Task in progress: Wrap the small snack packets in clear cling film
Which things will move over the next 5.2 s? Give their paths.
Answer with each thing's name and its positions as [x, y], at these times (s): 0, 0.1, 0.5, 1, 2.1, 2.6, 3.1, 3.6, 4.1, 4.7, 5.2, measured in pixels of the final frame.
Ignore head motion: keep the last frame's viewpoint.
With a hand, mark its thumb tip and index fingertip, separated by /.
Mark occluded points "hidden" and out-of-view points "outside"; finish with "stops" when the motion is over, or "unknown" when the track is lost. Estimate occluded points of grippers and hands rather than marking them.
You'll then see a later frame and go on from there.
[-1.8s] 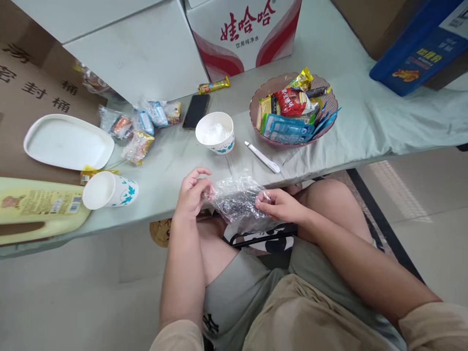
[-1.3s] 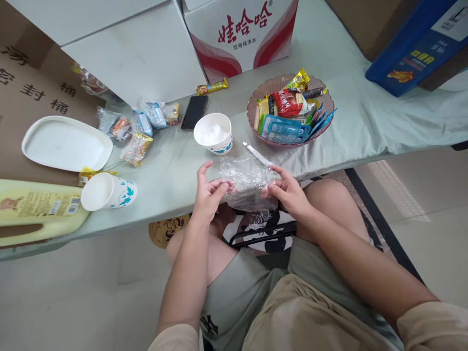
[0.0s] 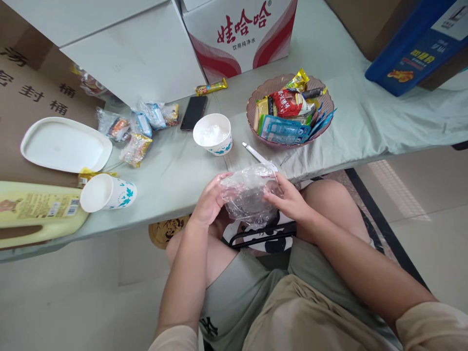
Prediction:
clear cling film piece: [249, 193] [249, 195] [248, 193] [249, 195] [244, 174] [254, 189] [253, 200] [255, 196] [258, 188] [255, 195] [258, 185]
left hand: [228, 183]/[232, 176] [239, 192]/[234, 174] [239, 192]/[228, 167] [236, 191]/[234, 187] [253, 195]/[249, 182] [252, 190]/[249, 183] [248, 193]/[246, 192] [251, 196]/[246, 182] [261, 195]/[257, 179] [261, 195]/[258, 198] [258, 192]/[255, 179]
right hand: [261, 195]/[260, 179] [261, 193]/[259, 179] [258, 193]/[262, 197] [264, 188]/[257, 181] [258, 199]/[253, 197] [257, 197]/[254, 189] [268, 198]/[259, 192] [259, 196]/[263, 178] [262, 195]/[261, 196] [256, 196]/[255, 186] [264, 189]/[266, 192]

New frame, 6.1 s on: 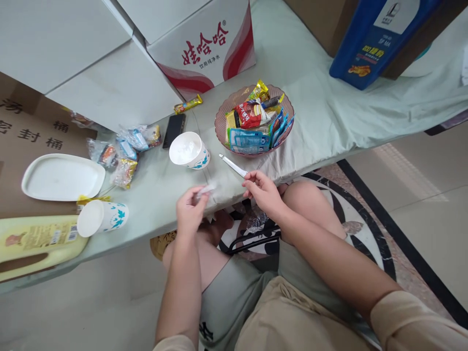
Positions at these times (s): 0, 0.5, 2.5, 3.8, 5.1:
clear cling film sheet: [124, 174] [124, 174] [129, 174] [209, 187] [171, 183]
bunch of yellow snack packets: [126, 174] [126, 174] [130, 173] [210, 186] [172, 184]
white utility knife: [234, 167] [234, 167] [234, 167] [235, 170] [229, 184]
left hand: [209, 192]/[205, 192] [195, 155]/[195, 152] [141, 183]/[129, 172] [209, 191]/[191, 179] [172, 190]/[160, 186]
right hand: [243, 184]/[244, 182] [238, 191]/[236, 192] [234, 198]/[234, 199] [242, 192]/[238, 179] [241, 193]/[232, 183]

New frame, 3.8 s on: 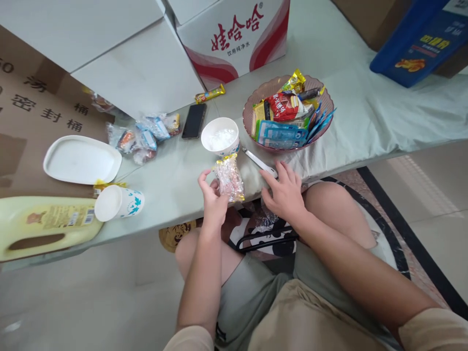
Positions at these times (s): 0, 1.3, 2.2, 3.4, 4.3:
clear cling film sheet: [229, 179] [187, 175] [235, 185] [230, 185] [231, 178]
bunch of yellow snack packets: [230, 178] [188, 176] [243, 186] [240, 185] [236, 174]
white utility knife: [260, 163] [256, 177] [275, 156] stops
left hand: [231, 183]/[212, 169] [198, 178]/[183, 174] [223, 179]/[221, 184] [215, 177]/[213, 180] [201, 190]/[205, 191]
right hand: [265, 187]/[261, 174] [267, 187]/[257, 176] [259, 193]/[252, 177] [257, 191]/[252, 178] [266, 185]/[262, 179]

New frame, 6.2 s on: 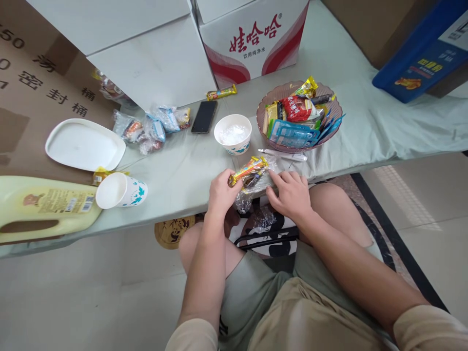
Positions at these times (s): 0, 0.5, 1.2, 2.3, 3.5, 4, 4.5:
clear cling film sheet: [252, 183] [251, 184] [258, 194] [246, 194] [234, 186] stops
bunch of yellow snack packets: [249, 173] [245, 173] [259, 173] [257, 177] [280, 78] [271, 79] hidden
left hand: [239, 181]/[237, 181] [234, 177]/[230, 180] [249, 177]/[252, 182] [232, 171]/[239, 180] [196, 162]/[204, 174] stops
right hand: [268, 186]/[267, 171] [275, 182]/[272, 168] [258, 178]/[262, 166] [253, 188]/[256, 174] [274, 98]/[275, 76] [267, 105]/[278, 86] unknown

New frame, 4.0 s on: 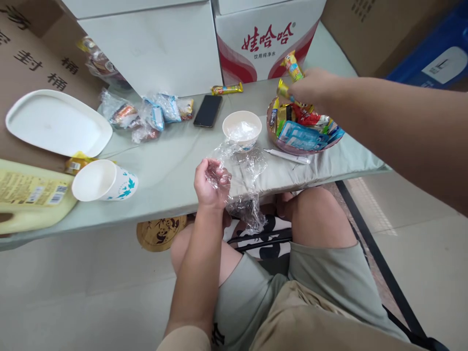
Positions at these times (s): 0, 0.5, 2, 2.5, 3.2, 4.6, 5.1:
clear cling film sheet: [241, 180] [243, 181] [241, 182] [242, 181] [249, 189] [268, 194] [255, 180]
bunch of yellow snack packets: [291, 78] hidden [288, 86] [282, 106] stops
left hand: [204, 151]/[214, 166] [207, 152]/[216, 167] [209, 153]/[217, 166] [209, 151]/[218, 166] [223, 154]/[227, 167] [248, 178]/[240, 177] [222, 156]/[210, 160]

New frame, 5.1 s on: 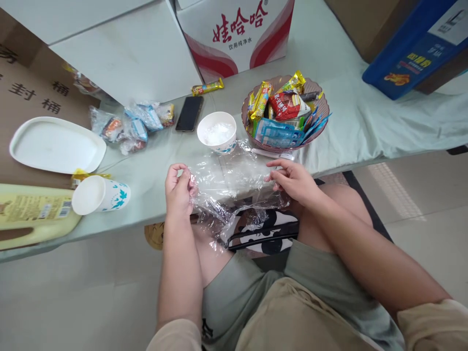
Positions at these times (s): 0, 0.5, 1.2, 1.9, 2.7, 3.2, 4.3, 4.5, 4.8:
clear cling film sheet: [230, 187] [228, 191] [252, 184] [243, 184] [235, 184] [248, 192] [258, 212] [258, 215] [263, 217]
left hand: [193, 166]/[184, 170] [199, 173]/[191, 174] [218, 186]/[212, 175] [195, 164]/[194, 173] [179, 161]/[178, 168] [213, 215]/[212, 225] [220, 236]/[225, 240] [225, 242]/[226, 244] [220, 243]/[218, 235]
right hand: [267, 173]/[266, 167] [262, 186]/[260, 172] [292, 147]/[294, 155] [290, 148]/[292, 157] [272, 163]/[278, 166] [278, 161]/[284, 165] [301, 231]/[294, 222] [301, 229]/[296, 223] [309, 228]/[305, 218]

